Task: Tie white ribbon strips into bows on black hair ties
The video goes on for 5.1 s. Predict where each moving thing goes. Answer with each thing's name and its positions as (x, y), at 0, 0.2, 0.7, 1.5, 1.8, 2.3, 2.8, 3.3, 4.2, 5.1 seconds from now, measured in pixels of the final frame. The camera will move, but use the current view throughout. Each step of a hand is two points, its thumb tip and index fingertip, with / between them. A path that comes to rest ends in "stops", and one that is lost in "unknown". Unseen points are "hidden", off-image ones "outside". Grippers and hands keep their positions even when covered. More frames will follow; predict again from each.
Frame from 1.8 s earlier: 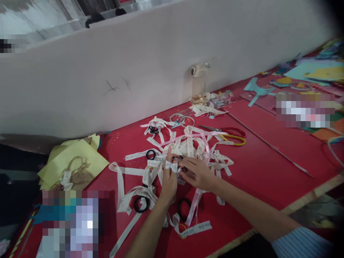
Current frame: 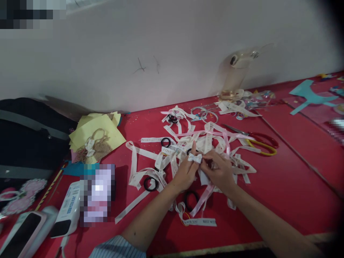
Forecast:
left hand: (199, 159)/(200, 144) (197, 159)/(201, 145) (195, 158)/(200, 145) (199, 160)/(201, 143) (198, 158)/(201, 144) (199, 161)/(206, 156) (197, 158)/(194, 144) (199, 161)/(198, 155) (194, 158)/(194, 151) (195, 157)/(194, 152)
right hand: (203, 161)/(202, 161) (201, 163)/(200, 163) (199, 164)/(196, 156) (201, 162)/(197, 160) (201, 162)/(195, 157) (207, 157)/(203, 152) (205, 160)/(201, 155) (202, 159)/(200, 157) (200, 156)/(197, 153) (200, 157)/(197, 156)

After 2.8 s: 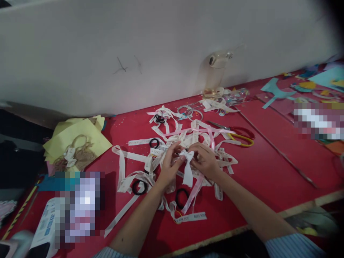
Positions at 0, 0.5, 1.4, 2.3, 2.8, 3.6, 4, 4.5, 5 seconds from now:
white ribbon bow: (188, 156) (186, 156) (183, 151) (182, 151) (182, 151) (182, 152) (182, 151) (186, 152) (186, 154)
left hand: (184, 156)/(181, 143) (187, 159)/(185, 154) (182, 157)/(181, 150) (182, 156)/(181, 151) (182, 156)/(180, 150) (180, 154)/(179, 152) (180, 154)/(179, 151) (184, 157)/(184, 151) (185, 158)/(183, 154)

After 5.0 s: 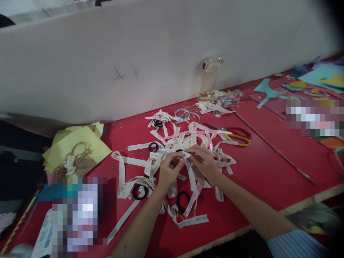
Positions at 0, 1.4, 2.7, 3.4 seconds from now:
right hand: (189, 155)/(184, 153) (190, 154)/(187, 154) (189, 156)/(191, 156) (189, 156)/(192, 159)

